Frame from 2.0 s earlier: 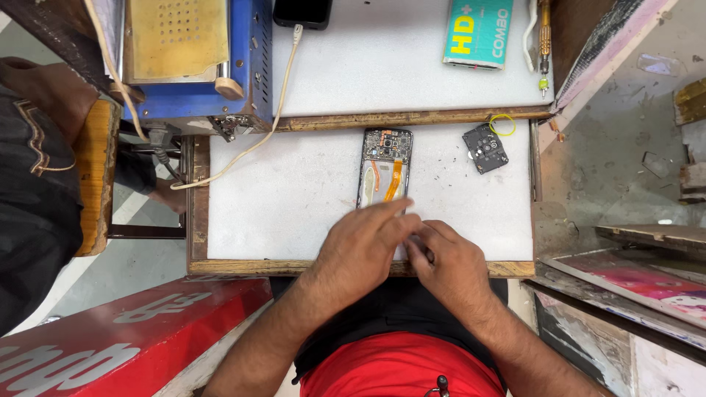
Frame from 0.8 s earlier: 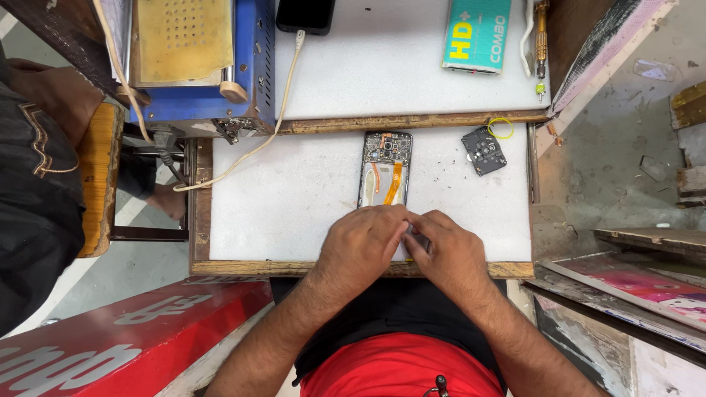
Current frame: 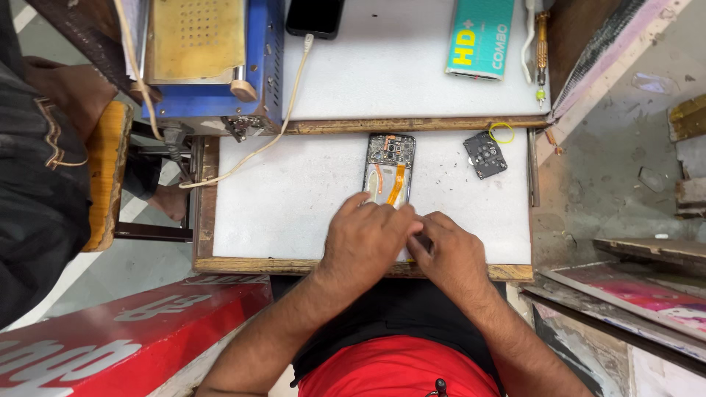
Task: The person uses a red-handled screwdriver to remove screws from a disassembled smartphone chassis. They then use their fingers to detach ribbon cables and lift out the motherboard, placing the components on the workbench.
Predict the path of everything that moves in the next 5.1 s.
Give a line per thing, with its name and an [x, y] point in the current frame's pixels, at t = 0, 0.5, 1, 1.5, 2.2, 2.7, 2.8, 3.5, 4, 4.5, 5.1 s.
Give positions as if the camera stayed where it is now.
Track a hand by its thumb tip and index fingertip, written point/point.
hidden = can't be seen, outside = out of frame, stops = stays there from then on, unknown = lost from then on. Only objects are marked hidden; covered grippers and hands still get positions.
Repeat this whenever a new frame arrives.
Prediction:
red-handled screwdriver: hidden hidden hidden [394, 225] [353, 229] [356, 228] [368, 227] hidden hidden hidden hidden
left hand: [415, 224]/[407, 209] [399, 234]/[417, 219] [398, 231]/[419, 215] [412, 224]/[395, 208] [371, 229]/[352, 213] [371, 226]/[353, 212] [371, 231]/[363, 215] [367, 234]/[372, 227] [379, 225]/[367, 208] [382, 230]/[365, 215] [379, 228]/[361, 220]
right hand: [409, 239]/[414, 225] [409, 239]/[419, 231] [409, 238]/[415, 228] [409, 235]/[409, 218] [408, 239]/[405, 229] [402, 234]/[406, 225] [401, 235]/[407, 224] [460, 183]/[455, 172] [397, 238]/[394, 207] [393, 241]/[393, 212] [396, 242]/[394, 223]

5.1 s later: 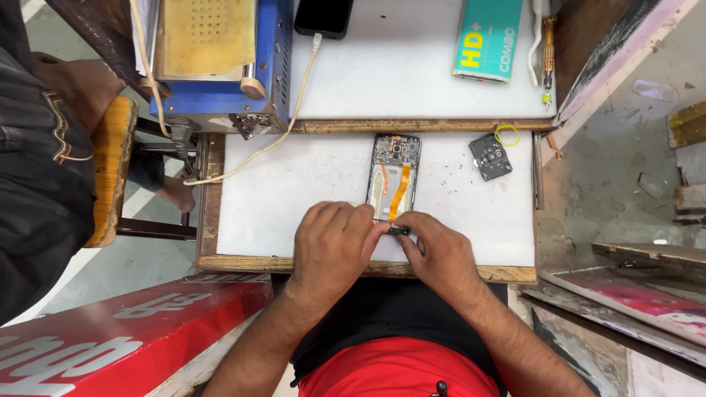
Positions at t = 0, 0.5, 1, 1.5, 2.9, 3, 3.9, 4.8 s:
left hand: [385, 225]/[367, 217] [392, 235]/[375, 221] [383, 226]/[369, 210] [384, 244]/[398, 229] [386, 236]/[397, 219] [396, 229]/[384, 216] [391, 230]/[374, 213] [403, 231]/[388, 206]
right hand: [400, 240]/[399, 220] [399, 241]/[399, 224] [464, 191]/[460, 172] [432, 239]/[415, 226] [403, 240]/[403, 216] [405, 240]/[402, 219] [401, 239]/[399, 219] [465, 202]/[465, 187]

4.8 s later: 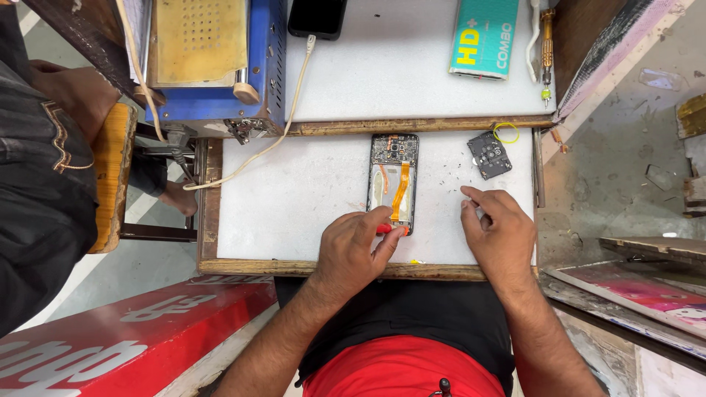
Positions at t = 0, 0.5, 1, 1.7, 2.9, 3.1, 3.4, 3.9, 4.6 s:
red-handled screwdriver: [387, 228] hidden hidden hidden [420, 245] hidden hidden hidden hidden
left hand: [403, 234]/[387, 209] [409, 252]/[421, 235] [414, 241]/[416, 232] [401, 240]/[418, 229] [424, 261]/[438, 246] [408, 246]/[420, 228] [414, 243]/[426, 226] [413, 241]/[415, 224] [423, 255]/[437, 240]
right hand: [466, 204]/[466, 188] [421, 246]/[421, 219] [418, 250]/[411, 225] [415, 242]/[414, 224] [410, 255]/[413, 233] [416, 247]/[421, 234] [417, 246]/[423, 233] [414, 245]/[415, 228] [419, 252]/[419, 234]

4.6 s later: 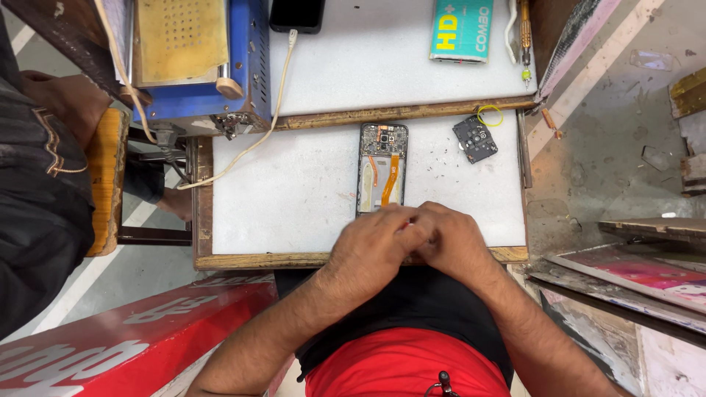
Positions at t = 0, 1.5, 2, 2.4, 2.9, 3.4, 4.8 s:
red-handled screwdriver: hidden hidden hidden [380, 225] [307, 233] [331, 213] [364, 222]
left hand: [413, 242]/[425, 226] [402, 233]/[407, 227] [402, 242]/[412, 230] [395, 229]/[378, 212] [319, 230]/[295, 214] [340, 212]/[318, 196] [376, 226]/[371, 188]
right hand: [411, 241]/[411, 224] [414, 233]/[410, 217] [416, 233]/[408, 216] [403, 234]/[404, 219] [399, 233]/[402, 223] [401, 230]/[408, 224] [405, 236]/[412, 223]

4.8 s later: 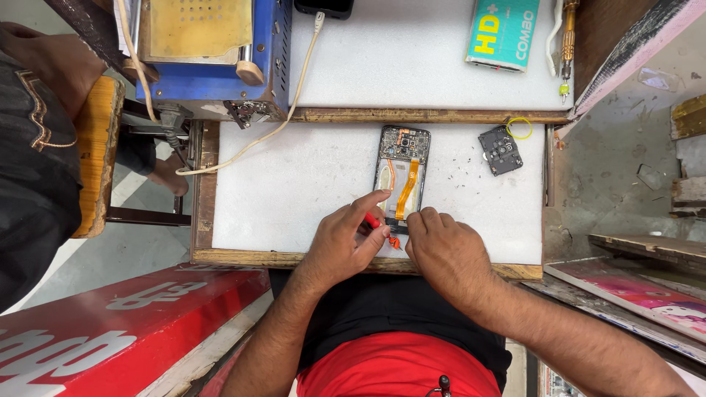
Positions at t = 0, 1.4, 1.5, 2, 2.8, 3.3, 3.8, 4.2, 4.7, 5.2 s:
red-handled screwdriver: [376, 225] hidden hidden [392, 119] [371, 208] [370, 207] [329, 186] [317, 218] [347, 218] hidden
small black phone speaker module: hidden hidden hidden [398, 225] [456, 176] [464, 164] stops
left hand: [387, 230]/[387, 191] outside outside [401, 132]/[384, 115] [377, 213]/[373, 196] [375, 212]/[372, 195] [334, 189]/[338, 172] [326, 217]/[307, 201] [360, 215]/[340, 200] [377, 234]/[372, 221]
right hand: [414, 241]/[423, 228] [403, 236]/[402, 215] [400, 235]/[398, 215] [398, 236]/[401, 217] [454, 187]/[463, 168] [469, 195]/[463, 181] [423, 227]/[418, 209] [401, 236]/[400, 213] stops

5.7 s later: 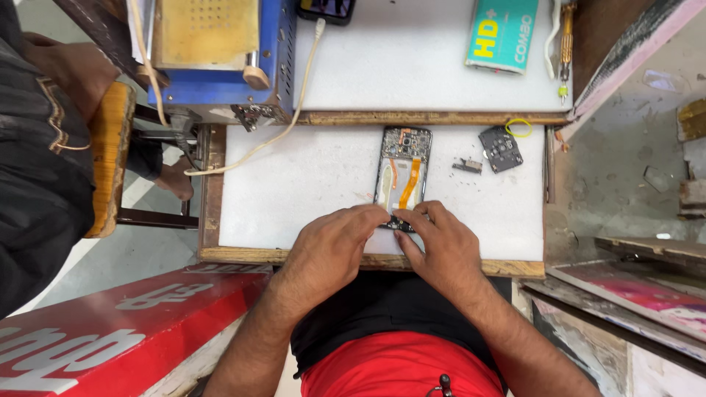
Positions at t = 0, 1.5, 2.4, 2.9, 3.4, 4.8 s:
red-handled screwdriver: hidden [370, 217] [367, 215] [367, 215] [370, 217] [297, 188]
right hand: [401, 236]/[400, 213] [400, 235]/[402, 209] [403, 233]/[402, 212] [404, 235]/[404, 215] [405, 236]/[405, 219] [427, 229]/[424, 206]

